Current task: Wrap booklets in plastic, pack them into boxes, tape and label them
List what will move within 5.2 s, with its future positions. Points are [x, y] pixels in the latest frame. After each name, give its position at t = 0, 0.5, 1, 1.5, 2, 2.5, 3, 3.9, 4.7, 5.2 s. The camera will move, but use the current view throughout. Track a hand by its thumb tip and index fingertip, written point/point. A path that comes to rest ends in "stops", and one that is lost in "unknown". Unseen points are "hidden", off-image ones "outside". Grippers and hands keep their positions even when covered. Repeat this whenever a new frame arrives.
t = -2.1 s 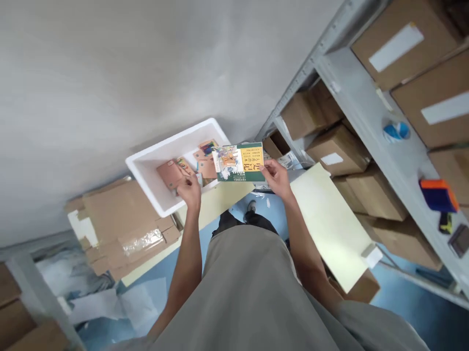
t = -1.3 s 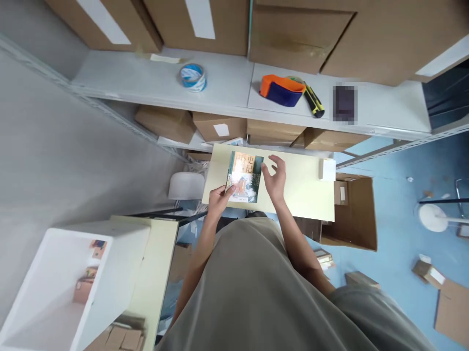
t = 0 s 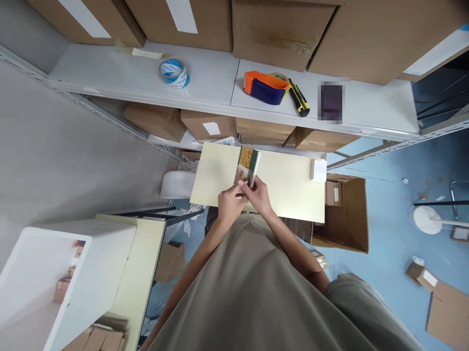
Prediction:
green and yellow booklet: [247, 168] [244, 175] [246, 173] [243, 177] [247, 176] [245, 196] [242, 182] [224, 175] [213, 155] [213, 155]
left hand: [250, 191]/[248, 182] [236, 184]/[237, 180] [248, 192]/[244, 182] [234, 183]/[234, 180] [245, 188]/[240, 177] [230, 188]/[229, 186] [225, 188]/[225, 184] [212, 182]/[211, 175] [196, 173]/[197, 170] [190, 178]/[191, 179]
right hand: [245, 179]/[245, 177] [254, 177]/[251, 173] [251, 175]/[249, 178] [252, 173]/[250, 170] [251, 176]/[250, 178] [250, 193]/[247, 187] [257, 181]/[257, 164] [230, 174]/[235, 165] [226, 171]/[228, 171] [223, 180]/[223, 181]

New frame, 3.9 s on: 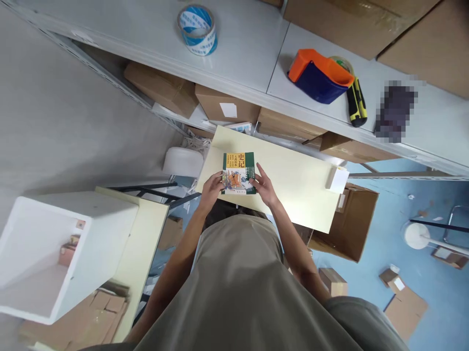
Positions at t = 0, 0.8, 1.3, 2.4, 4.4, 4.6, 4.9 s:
green and yellow booklet: [239, 173] [226, 144] [226, 144] [226, 144] [226, 145] [229, 145] [238, 141]
translucent plastic wrapping sheet: hidden [216, 168] [212, 172] [280, 176] [261, 177] stops
left hand: [225, 182]/[224, 171] [205, 161]/[206, 157] [199, 166]/[199, 166] [246, 178]/[241, 177] [221, 150]/[216, 144] [225, 151]/[221, 146] [230, 141]/[231, 136]
right hand: [249, 178]/[252, 164] [239, 165]/[241, 165] [235, 175]/[234, 177] [320, 186]/[320, 192] [232, 165]/[235, 168] [233, 166]/[234, 170] [230, 168]/[231, 171]

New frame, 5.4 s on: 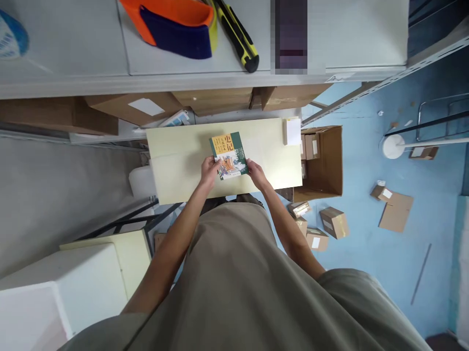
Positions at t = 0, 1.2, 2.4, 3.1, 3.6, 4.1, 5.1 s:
green and yellow booklet: [229, 156] [235, 159] [235, 159] [231, 159] [228, 162] [214, 167] [211, 167]
translucent plastic wrapping sheet: [209, 161] [211, 166] [203, 168] [197, 166] [190, 166] [191, 169] [197, 170]
left hand: [223, 158]/[217, 158] [231, 163]/[229, 162] [236, 162]/[224, 160] [249, 178]/[241, 169] [233, 181]/[231, 170] [207, 182]/[208, 184] [200, 173]/[202, 168]
right hand: [246, 160]/[241, 163] [260, 161]/[259, 164] [248, 163]/[249, 162] [239, 165]/[241, 166] [227, 147]/[230, 149] [202, 158]/[202, 152] [215, 164]/[221, 159]

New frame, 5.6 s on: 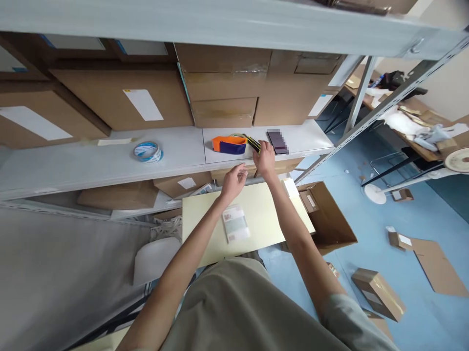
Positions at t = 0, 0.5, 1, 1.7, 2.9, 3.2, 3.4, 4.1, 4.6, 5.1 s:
green and yellow booklet: [235, 223] [235, 223] [235, 223] [235, 223] [235, 223] [235, 223] [235, 223] [235, 223] [240, 219] [252, 218]
translucent plastic wrapping sheet: [229, 225] [229, 225] [229, 225] [229, 225] [229, 225] [229, 225] [229, 225] [229, 225] [242, 218] [252, 218]
yellow and black utility knife: [254, 143] [260, 151] [244, 228] [224, 218] [222, 223] [223, 226] [224, 230] [231, 250] [261, 210] [260, 140]
left hand: [246, 173]/[249, 165] [222, 208]/[225, 203] [226, 234]/[229, 229] [218, 226]/[220, 215] [217, 224]/[219, 214] [218, 224]/[219, 214] [219, 224]/[219, 214] [220, 225]/[219, 213] [238, 217]/[238, 203] [263, 169]/[261, 153]
right hand: [257, 151]/[258, 141] [262, 158]/[264, 151] [243, 235]/[244, 225] [224, 222]/[224, 212] [225, 227]/[222, 218] [226, 230]/[222, 221] [227, 233]/[223, 224] [235, 253]/[231, 253] [264, 218]/[262, 203] [263, 148]/[262, 141]

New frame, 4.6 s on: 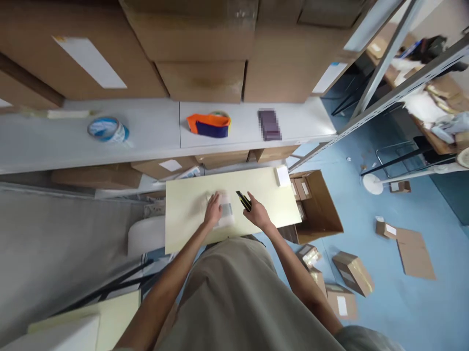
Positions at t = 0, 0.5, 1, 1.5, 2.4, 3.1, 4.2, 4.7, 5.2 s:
green and yellow booklet: [222, 209] [226, 215] [221, 207] [226, 205] [239, 193] [205, 202] [179, 197] stops
translucent plastic wrapping sheet: [222, 209] [226, 215] [221, 207] [226, 205] [235, 194] [203, 203] [178, 197] stops
yellow and black utility knife: [244, 201] [246, 122] [245, 127] stops
left hand: [220, 205]/[222, 191] [244, 158]/[244, 139] [213, 215]/[210, 207] [224, 220]/[222, 209] [225, 197]/[223, 200] [203, 204]/[200, 207] [173, 210]/[171, 205] [163, 231]/[162, 225] outside
right hand: [246, 210]/[246, 194] [249, 131]/[249, 123] [234, 186]/[233, 183] [234, 206]/[235, 206] [245, 197]/[243, 193] [211, 199]/[216, 194] unknown

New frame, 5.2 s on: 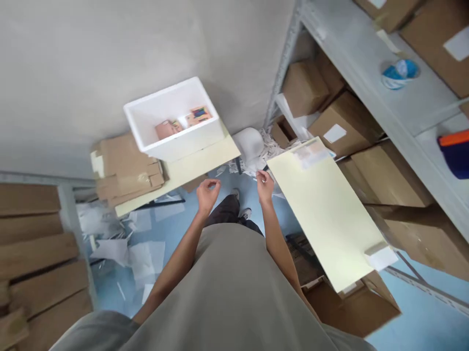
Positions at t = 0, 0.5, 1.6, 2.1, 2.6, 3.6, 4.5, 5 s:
flattened brown cardboard box: [128, 168] [128, 168] [90, 142] [197, 163] [298, 206] [337, 203] [341, 194] [335, 196]
left hand: [219, 182]/[219, 183] [141, 199]/[142, 195] [64, 190]/[69, 190] [146, 170]/[153, 164] [273, 188]/[272, 179] [328, 179]/[333, 175] [335, 177]/[325, 173] unknown
right hand: [258, 173]/[257, 171] [176, 190]/[181, 190] [124, 168]/[136, 166] [225, 192]/[239, 183] [326, 250]/[326, 246] [341, 226]/[344, 224] [374, 211]/[369, 218] [362, 212]/[361, 216]

